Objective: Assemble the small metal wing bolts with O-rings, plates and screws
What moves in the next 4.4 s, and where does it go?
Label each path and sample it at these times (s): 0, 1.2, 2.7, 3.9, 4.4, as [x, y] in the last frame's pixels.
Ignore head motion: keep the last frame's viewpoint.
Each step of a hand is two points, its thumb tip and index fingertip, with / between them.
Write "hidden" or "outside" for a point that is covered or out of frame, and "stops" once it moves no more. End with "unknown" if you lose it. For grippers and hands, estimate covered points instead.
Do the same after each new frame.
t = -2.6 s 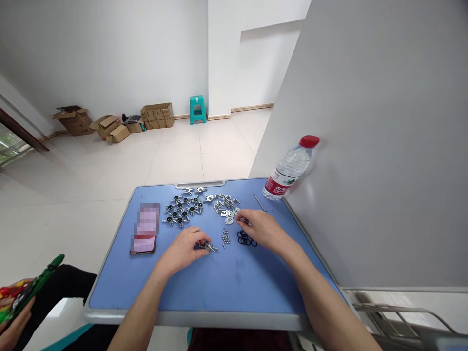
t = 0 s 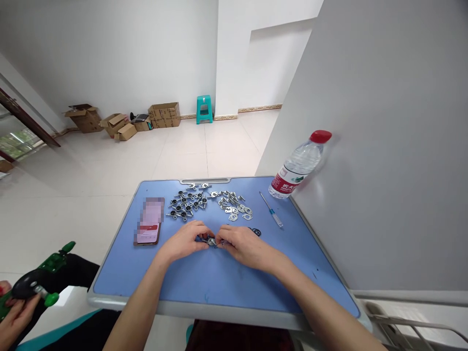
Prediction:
small oval metal plate: hidden hidden [247, 209] [214, 228] [214, 232]
left hand: [208, 244]/[214, 242] [211, 244]/[214, 243] [198, 225]/[206, 224] [209, 228]/[211, 231] [216, 234]/[208, 239]
right hand: [225, 242]/[219, 248] [235, 218]/[231, 220] [250, 217]/[244, 211] [216, 231]/[217, 239] [214, 231]/[215, 238]

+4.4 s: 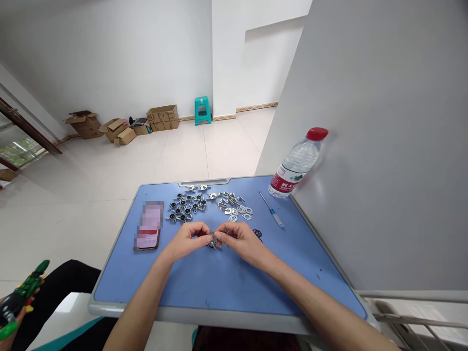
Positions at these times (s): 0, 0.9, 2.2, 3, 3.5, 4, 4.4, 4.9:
small oval metal plate: [213, 235] [213, 234] [205, 229] [212, 239] [213, 242] stops
left hand: [215, 238]/[208, 242] [213, 234]/[209, 238] [207, 229]/[205, 235] [204, 240]/[214, 242] [212, 249]/[214, 242] stops
right hand: [213, 234]/[215, 242] [215, 240]/[218, 245] [225, 247]/[223, 255] [221, 240]/[218, 243] [228, 245]/[225, 244] [226, 245]/[226, 249] [227, 247]/[226, 250] [241, 227]/[237, 231]

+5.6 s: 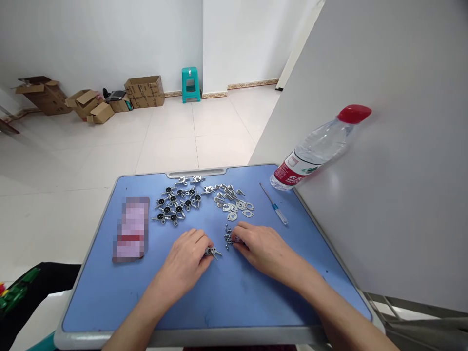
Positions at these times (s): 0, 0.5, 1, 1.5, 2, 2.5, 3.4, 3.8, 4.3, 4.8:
small silver screwdriver with brass end: hidden hidden hidden hidden hidden hidden [239, 227] [234, 238] [225, 243] [225, 243]
tiny silver screw: [233, 238] [226, 241] [216, 248] [213, 250] [213, 249] [213, 251] [213, 251] [214, 250] [214, 251] [210, 253]
right hand: [239, 241]/[239, 247] [233, 243]/[226, 248] [223, 247]/[219, 255] [219, 248]/[216, 256] [220, 249]/[215, 256] [222, 246]/[217, 250] [231, 229]/[225, 239] [231, 225]/[228, 239] [223, 238]/[221, 249] [223, 242]/[219, 250]

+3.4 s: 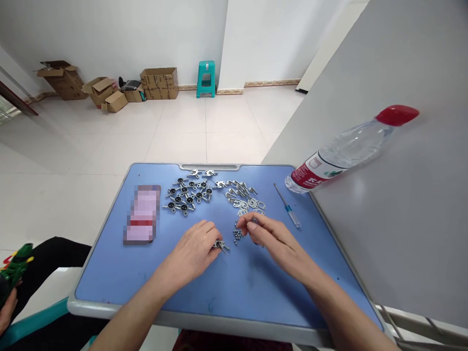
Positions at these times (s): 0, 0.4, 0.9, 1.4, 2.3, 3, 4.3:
small silver screwdriver with brass end: [252, 221] [247, 231] [238, 235] [238, 235] [237, 237] [236, 239] [234, 239]
right hand: [244, 222]/[236, 232] [246, 217]/[241, 232] [237, 230]/[232, 241] [237, 233]/[231, 242] [231, 238]/[228, 246] [227, 241]/[226, 245] [228, 241]/[225, 244]

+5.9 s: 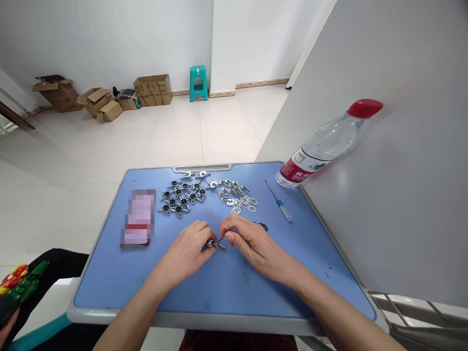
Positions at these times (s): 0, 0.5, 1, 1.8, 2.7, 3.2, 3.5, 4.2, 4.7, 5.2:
small silver screwdriver with brass end: [228, 233] [226, 235] [227, 238] [224, 237] [223, 240] [226, 236] [229, 231] [231, 225] [246, 208] [246, 220]
left hand: [212, 243]/[212, 249] [212, 244]/[216, 246] [211, 244]/[215, 247] [210, 244]/[214, 247] [211, 244]/[213, 248] [209, 244]/[211, 248] [208, 245]/[211, 249] [207, 254]/[210, 250] [203, 245]/[217, 218] [207, 247]/[214, 227]
right hand: [225, 231]/[222, 243] [228, 240]/[208, 234] [228, 239]/[209, 230] [228, 237]/[210, 225] [225, 238]/[208, 224] [222, 235]/[213, 226] [228, 232]/[218, 222] [224, 224]/[215, 217] [247, 207]/[244, 197] [248, 212]/[238, 201]

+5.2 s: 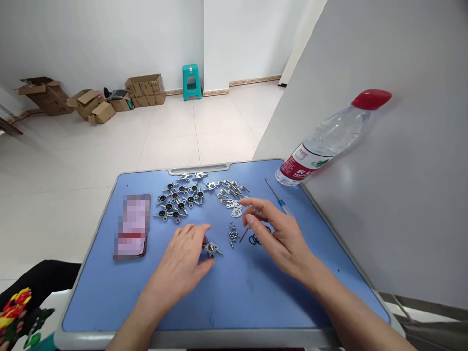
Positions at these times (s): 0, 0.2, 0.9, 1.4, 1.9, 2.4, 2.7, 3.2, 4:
tiny silver screw: hidden hidden hidden hidden hidden [232, 239] [228, 238] [217, 247] [214, 248]
left hand: [207, 255]/[214, 233] [210, 253]/[214, 241] [209, 251]/[214, 249] [209, 252]/[213, 251] [210, 252]/[213, 252] [210, 251]/[213, 251] [210, 252]/[213, 252] [210, 252]/[209, 254] [211, 250]/[210, 255]
right hand: [250, 216]/[239, 205] [250, 218]/[238, 208] [246, 225]/[230, 214] [245, 227]/[231, 219] [239, 244]/[240, 247] [242, 243]/[240, 249] [236, 238]/[228, 245] [223, 243]/[219, 252] [221, 246]/[215, 254]

